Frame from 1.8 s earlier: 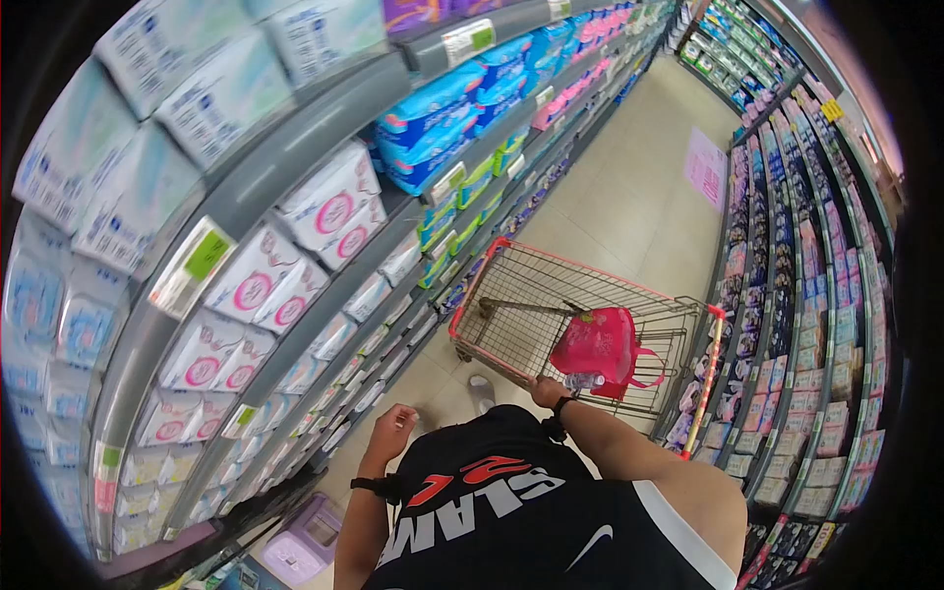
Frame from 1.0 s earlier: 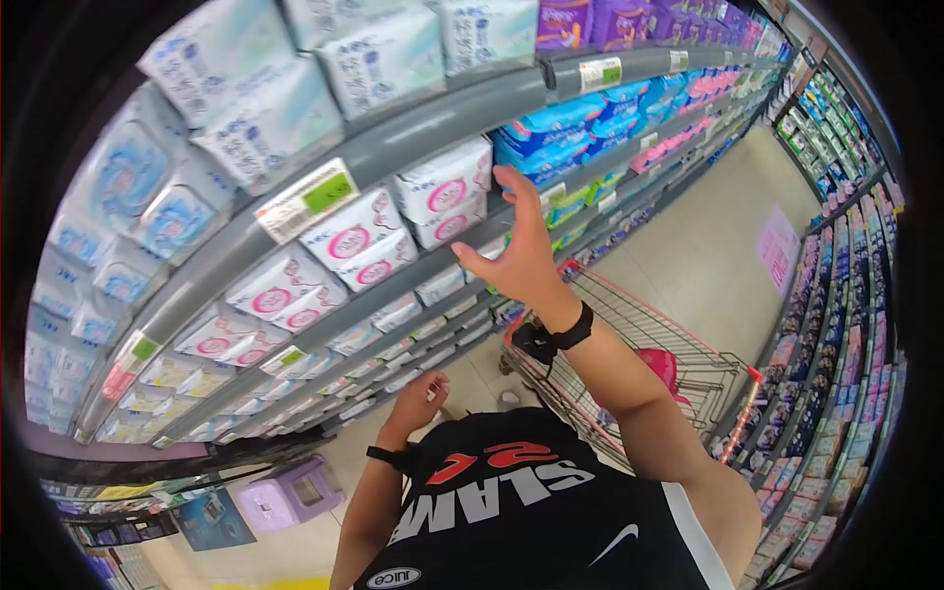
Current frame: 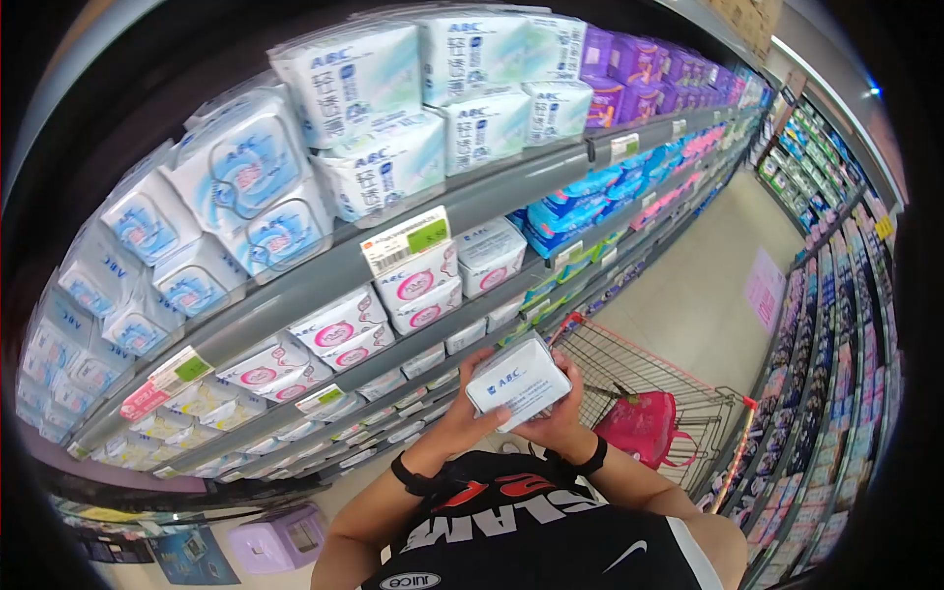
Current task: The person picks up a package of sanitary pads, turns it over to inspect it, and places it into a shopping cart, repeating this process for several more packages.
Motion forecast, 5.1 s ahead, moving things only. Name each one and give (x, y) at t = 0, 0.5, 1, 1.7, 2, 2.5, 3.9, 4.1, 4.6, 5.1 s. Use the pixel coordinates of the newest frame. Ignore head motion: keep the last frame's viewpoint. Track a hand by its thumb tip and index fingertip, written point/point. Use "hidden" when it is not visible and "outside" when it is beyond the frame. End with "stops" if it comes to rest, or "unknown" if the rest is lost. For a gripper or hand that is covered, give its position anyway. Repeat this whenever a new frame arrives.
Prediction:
white and pink ABC sanitary pad pack: (518, 381) (528, 394) (493, 403) (489, 396) (484, 396) (489, 390) (501, 405) (520, 406) (587, 413) (562, 396)
left hand: (509, 411)/(489, 353) (514, 426)/(510, 379) (486, 416)/(463, 377) (476, 400)/(456, 372) (473, 400)/(460, 377) (495, 418)/(482, 380) (488, 399)/(478, 381) (498, 409)/(494, 391) (514, 438)/(516, 422) (507, 439)/(508, 425)
right hand: (499, 424)/(563, 365) (547, 410)/(533, 366) (520, 438)/(530, 368) (528, 413)/(526, 359) (522, 409)/(521, 360) (528, 396)/(518, 350) (524, 404)/(512, 379) (535, 394)/(523, 387) (600, 399)/(589, 405) (559, 336)/(567, 329)

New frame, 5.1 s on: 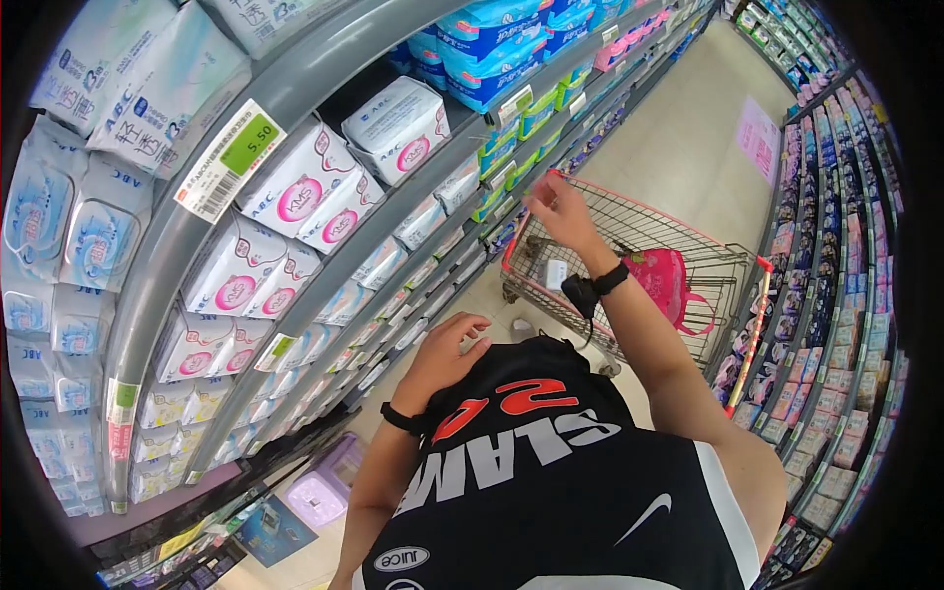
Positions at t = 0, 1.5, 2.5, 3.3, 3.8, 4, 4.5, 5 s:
white and pink ABC sanitary pad pack: (397, 130) (478, 297) (448, 326) (459, 331) (464, 337) (465, 339) (438, 321) (430, 333)
left hand: (488, 343)/(487, 324) (483, 331)/(417, 288) (483, 371)/(399, 299) (488, 382)/(419, 294) (488, 377)/(423, 297) (488, 379)/(423, 299) (474, 375)/(398, 290) (448, 379)/(396, 286)
right hand: (526, 204)/(535, 194) (492, 245)/(449, 262) (471, 383)/(444, 265) (474, 379)/(448, 272) (481, 377)/(444, 282) (481, 380)/(444, 286) (461, 379)/(440, 266) (462, 370)/(432, 289)

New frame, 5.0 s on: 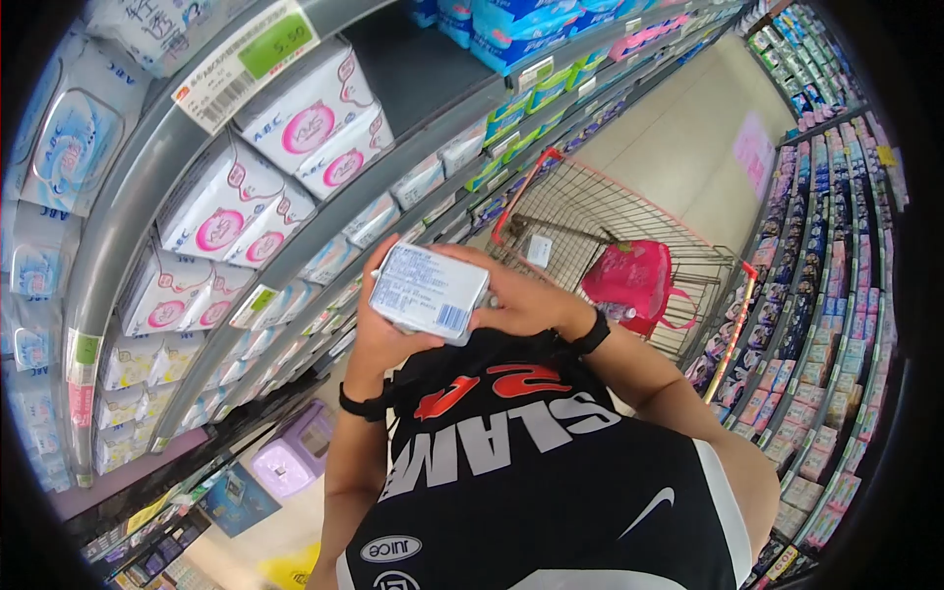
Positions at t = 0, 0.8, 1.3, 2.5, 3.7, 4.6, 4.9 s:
white and pink ABC sanitary pad pack: (431, 294) (440, 286) (444, 284) (441, 287) (457, 275) (477, 263) (467, 277)
left hand: (448, 344)/(396, 241) (462, 335)/(388, 254) (482, 347)/(391, 239) (430, 335)/(390, 250) (444, 293)/(427, 239) (457, 294)/(430, 244) (462, 309)/(417, 248)
right hand: (464, 335)/(437, 246) (469, 329)/(445, 238) (459, 335)/(451, 231) (466, 340)/(450, 241) (485, 315)/(465, 228) (499, 236)/(468, 244) (481, 279)/(481, 226)

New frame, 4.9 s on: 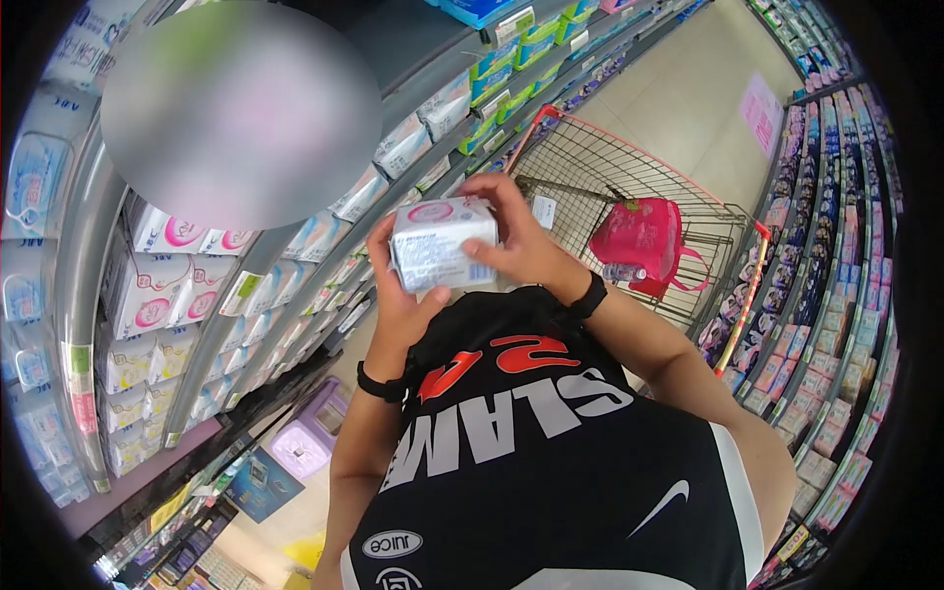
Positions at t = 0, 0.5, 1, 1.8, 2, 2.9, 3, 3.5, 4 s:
white and pink ABC sanitary pad pack: (444, 245) (487, 243) (607, 223) (523, 175) stops
white and pink ABC sanitary pad pack: (257, 94) (257, 94) (257, 94) (257, 94) (257, 94) (370, 58) (417, 103) (458, 251) (451, 236)
left hand: (446, 280)/(396, 217) (469, 269)/(422, 216) (475, 265)/(458, 227) (469, 269)/(465, 259) (460, 271)/(455, 264) (422, 302)/(413, 297) (430, 302)/(408, 277) (454, 281)/(400, 223) (440, 285)/(396, 217)
right hand: (465, 246)/(463, 188) (504, 268)/(482, 207) (605, 224)/(601, 229) (523, 151)/(526, 144) (454, 151)/(454, 122) (400, 99)/(397, 30) (448, 149)/(436, 70) (500, 247)/(471, 191) (487, 228)/(472, 201)

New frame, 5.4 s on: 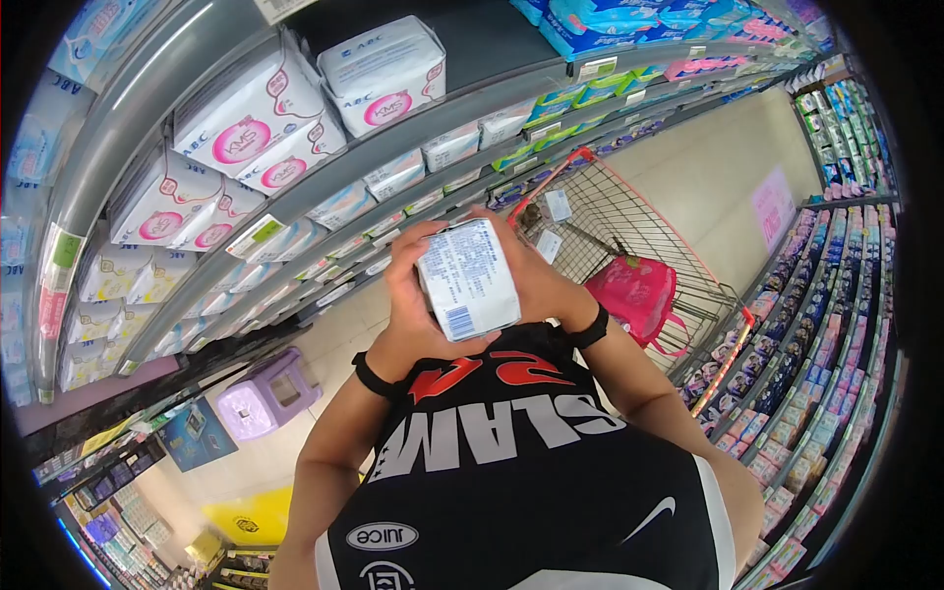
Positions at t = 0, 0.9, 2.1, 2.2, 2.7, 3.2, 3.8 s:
white and pink ABC sanitary pad pack: (468, 279) (456, 285) (451, 258) (453, 254) (498, 252) (476, 265) (498, 245)
left hand: (495, 328)/(428, 244) (487, 330)/(422, 253) (504, 303)/(421, 242) (510, 308)/(419, 242) (499, 315)/(417, 212) (510, 313)/(436, 209) (512, 277)/(440, 198)
right hand: (474, 325)/(473, 211) (480, 336)/(456, 225) (464, 306)/(475, 214) (461, 298)/(480, 205) (510, 296)/(517, 205) (492, 303)/(499, 208) (546, 249)/(512, 205)

